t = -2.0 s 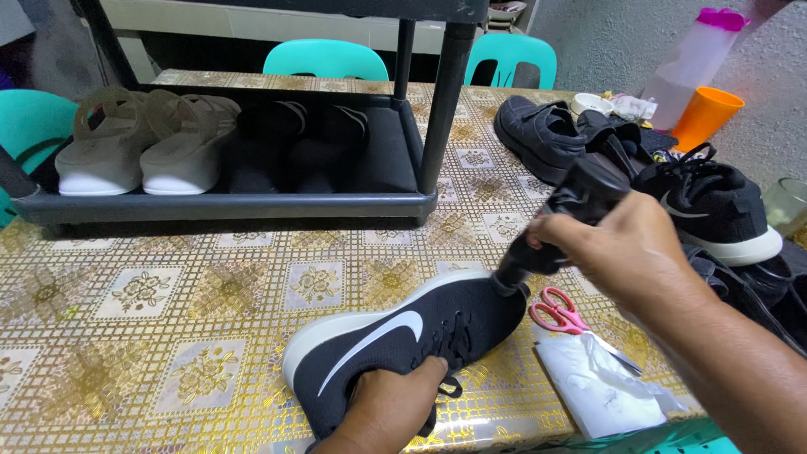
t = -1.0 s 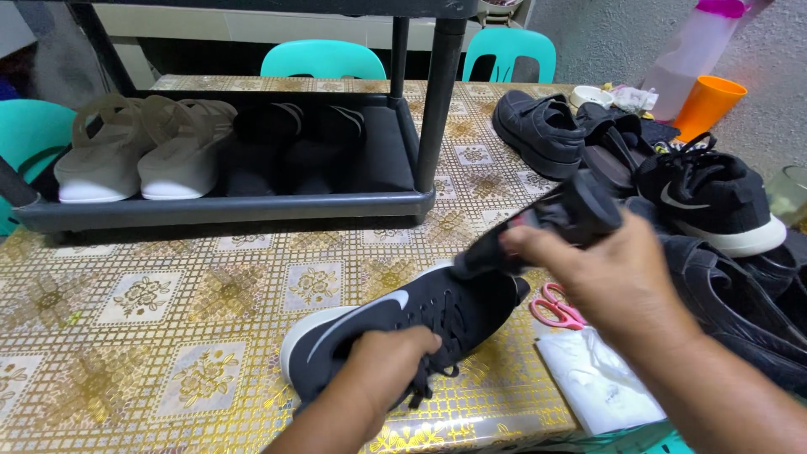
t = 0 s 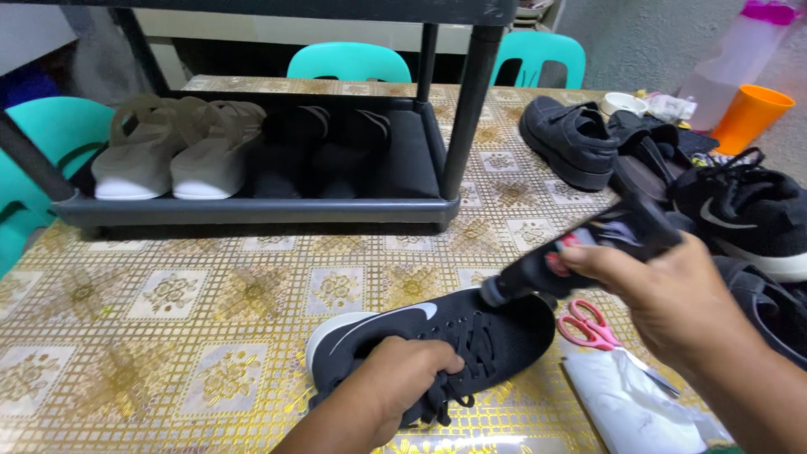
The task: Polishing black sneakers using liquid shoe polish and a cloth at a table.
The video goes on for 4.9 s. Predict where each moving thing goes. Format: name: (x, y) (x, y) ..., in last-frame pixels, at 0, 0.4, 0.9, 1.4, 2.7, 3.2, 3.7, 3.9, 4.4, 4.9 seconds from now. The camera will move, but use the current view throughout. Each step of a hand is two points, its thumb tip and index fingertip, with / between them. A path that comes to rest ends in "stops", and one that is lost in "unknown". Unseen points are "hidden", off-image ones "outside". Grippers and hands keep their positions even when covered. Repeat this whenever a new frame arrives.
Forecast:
black sneaker with white swoosh and sole: (431, 347) (430, 346) (427, 345) (428, 350) (424, 345) stops
black liquid shoe polish bottle: (583, 252) (520, 253) (514, 260) (540, 270) (616, 323) (576, 334) (572, 343) (580, 360) (535, 314) (560, 299)
left hand: (458, 356)/(452, 376) (455, 357)/(434, 368) (454, 353)/(440, 363) (458, 363)/(445, 379) (451, 362)/(451, 378) (447, 354)/(452, 361) (454, 348)/(458, 354) (451, 302)/(475, 330) (408, 270)/(451, 305) (415, 271)/(448, 314)
right hand: (578, 253)/(576, 239) (504, 263)/(502, 260) (487, 280)/(494, 274) (512, 292)/(521, 281) (583, 332)/(605, 328) (545, 353)/(559, 318) (534, 359)/(547, 323) (547, 380)/(556, 343) (501, 332)/(508, 306) (525, 320)/(536, 290)

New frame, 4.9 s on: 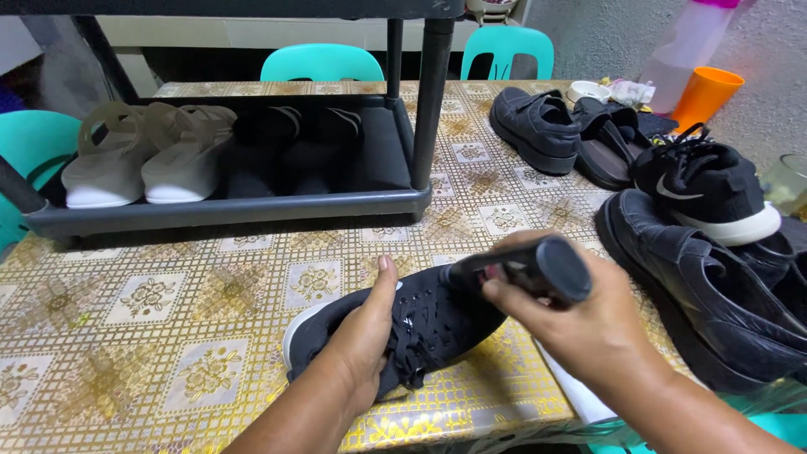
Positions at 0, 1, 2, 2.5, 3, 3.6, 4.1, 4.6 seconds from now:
black sneaker with white swoosh and sole: (397, 328) (406, 327) (389, 313) (371, 303) (361, 327) (338, 341) (322, 343) (320, 344)
black liquid shoe polish bottle: (520, 270) (568, 302) (568, 277) (515, 288) (493, 263) (483, 264) stops
left hand: (388, 257)/(425, 298) (396, 267)/(443, 302) (350, 263)/(417, 278) (319, 250)/(401, 264) (350, 266)/(391, 295) (393, 319)/(371, 375) (379, 319)/(382, 349) (384, 327)/(381, 375)
right hand: (489, 293)/(500, 265) (547, 322)/(561, 309) (611, 256)/(597, 274) (508, 295)/(476, 321) (496, 295)/(475, 306) (428, 300)/(434, 309) (412, 301)/(429, 315) (413, 315)/(421, 302)

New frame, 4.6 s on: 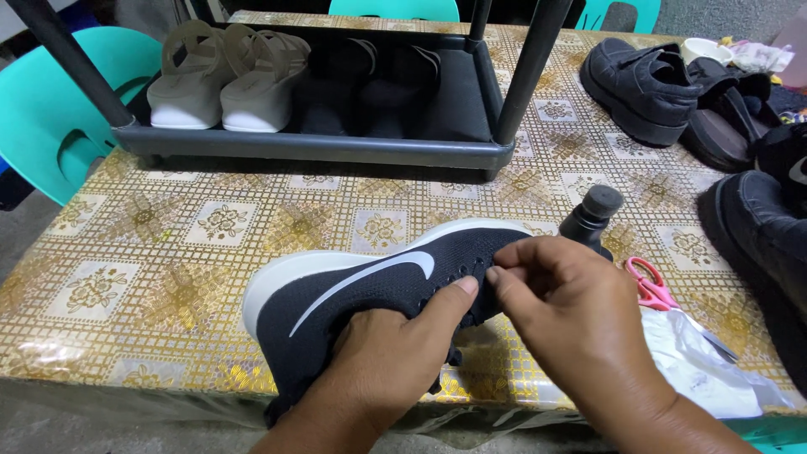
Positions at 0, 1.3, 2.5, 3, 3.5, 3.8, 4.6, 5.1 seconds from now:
black sneaker with white swoosh and sole: (388, 293) (406, 296) (435, 298) (435, 271) (469, 275) (497, 242) (521, 240) (525, 246)
black liquid shoe polish bottle: (583, 230) (572, 248) (577, 342) (623, 326) (600, 323) (714, 249) outside outside
left hand: (463, 284)/(448, 335) (388, 221)/(444, 251) (419, 239)/(442, 270) (463, 309)/(431, 304) (494, 294)/(472, 284) (534, 177)/(493, 187) (551, 145)/(536, 177) (550, 152)/(536, 181)
right hand: (494, 275)/(503, 264) (532, 258)/(579, 238) (555, 326)/(532, 317) (609, 306)/(582, 291) (605, 345)/(595, 305) (750, 273)/(718, 241) (794, 136)/(786, 76) (752, 127)/(733, 46)

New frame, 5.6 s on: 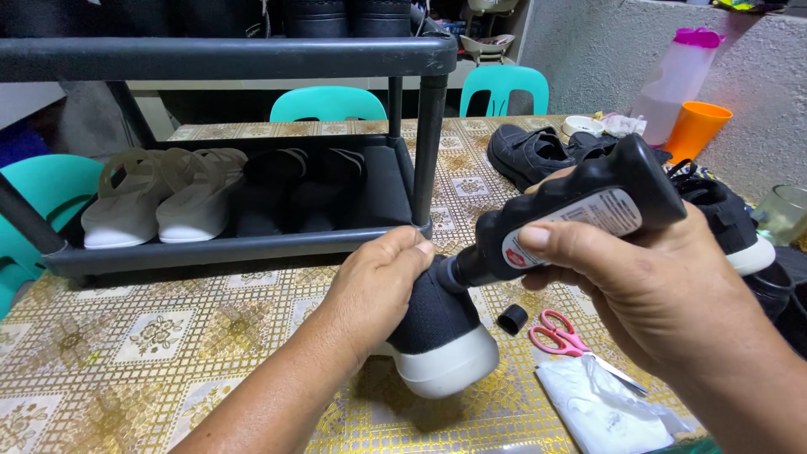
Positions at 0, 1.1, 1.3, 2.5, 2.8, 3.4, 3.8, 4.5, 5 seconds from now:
black sneaker with white swoosh and sole: (431, 323) (446, 329) (448, 327) (445, 330) (443, 336) (346, 364) (353, 357) (337, 364) (338, 365)
black liquid shoe polish bottle: (567, 217) (591, 258) (604, 291) (582, 315) (595, 336) (525, 332) (502, 321) (410, 275) (435, 315)
left hand: (430, 245)/(431, 265) (453, 252)/(449, 273) (460, 250)/(454, 271) (467, 260)/(462, 274) (461, 273)/(444, 287) (338, 385)/(319, 390) (367, 366)/(334, 365) (309, 299)/(340, 338) (306, 291)/(353, 338)
right hand: (534, 232)/(527, 174) (542, 291)/(560, 241) (561, 327)/(576, 275) (527, 349)/(542, 294) (567, 362)/(579, 321) (551, 313)/(539, 329) (519, 303)/(513, 313) (397, 274)/(402, 269) (418, 323)/(423, 317)

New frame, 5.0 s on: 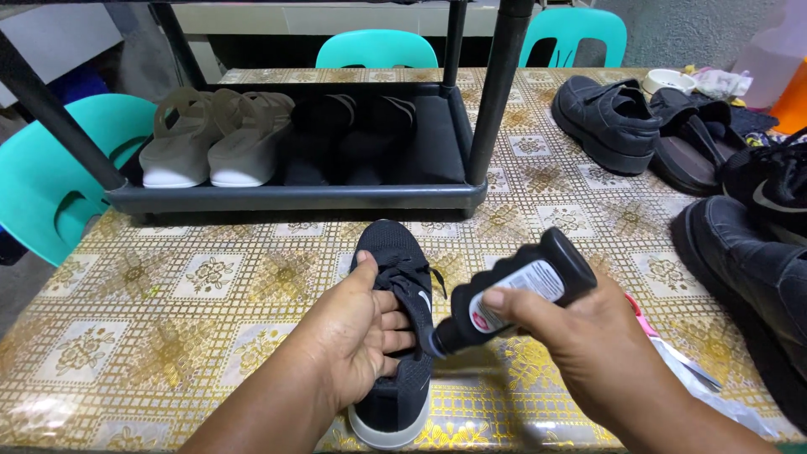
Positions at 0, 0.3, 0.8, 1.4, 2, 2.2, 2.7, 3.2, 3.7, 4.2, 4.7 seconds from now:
black sneaker with white swoosh and sole: (395, 333) (395, 332) (395, 335) (396, 336) (390, 335) (389, 333) (391, 332) (389, 329) (393, 334) (396, 354) (418, 347)
black liquid shoe polish bottle: (514, 293) (500, 246) (506, 289) (508, 274) (508, 309) (514, 322) (517, 283) (507, 349) (511, 286) (614, 257) (621, 236)
left hand: (366, 254)/(409, 305) (364, 253)/(402, 306) (367, 253)/(410, 306) (370, 251)/(405, 306) (354, 247)/(407, 299) (355, 247)/(400, 299) (356, 246)/(397, 298) (353, 247)/(397, 301) (359, 236)/(408, 302) (395, 278)/(361, 327) (413, 317)/(409, 336)
right hand: (496, 300)/(497, 293) (484, 248)/(494, 242) (484, 299)/(481, 295) (485, 283)/(487, 277) (485, 320)/(491, 312) (487, 336)/(507, 325) (492, 296)/(502, 291) (478, 368)/(496, 332) (491, 289)/(501, 278) (613, 249)/(603, 268) (622, 224)/(615, 226)

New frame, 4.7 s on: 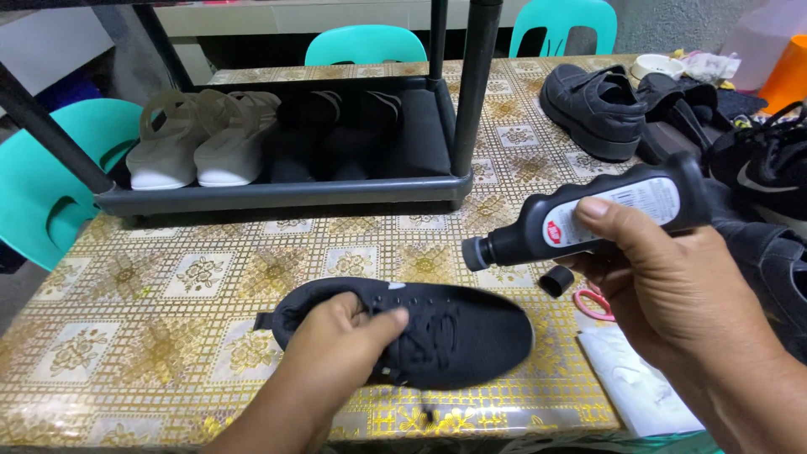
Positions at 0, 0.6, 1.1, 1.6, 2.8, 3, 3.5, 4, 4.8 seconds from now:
black sneaker with white swoosh and sole: (403, 333) (399, 369) (388, 367) (393, 364) (395, 360) (399, 357) (399, 351) (395, 347) (184, 313)
black liquid shoe polish bottle: (593, 216) (383, 234) (266, 242) (334, 225) (510, 254) (471, 254) (531, 240) (563, 243) (420, 260)
left hand: (397, 303)/(396, 323) (382, 360)/(359, 363) (378, 351)/(358, 367) (395, 364)/(355, 357) (398, 372)/(371, 350) (401, 365)/(363, 359) (396, 330)/(374, 348) (392, 319)/(381, 336) (110, 243)/(172, 275)
right hand: (592, 203)/(588, 206) (364, 257)/(368, 240) (243, 275)/(257, 243) (317, 255)/(321, 239) (491, 279)/(503, 266) (446, 276)/(458, 262) (505, 268)/(516, 246) (559, 232)/(561, 236) (435, 242)/(420, 253)

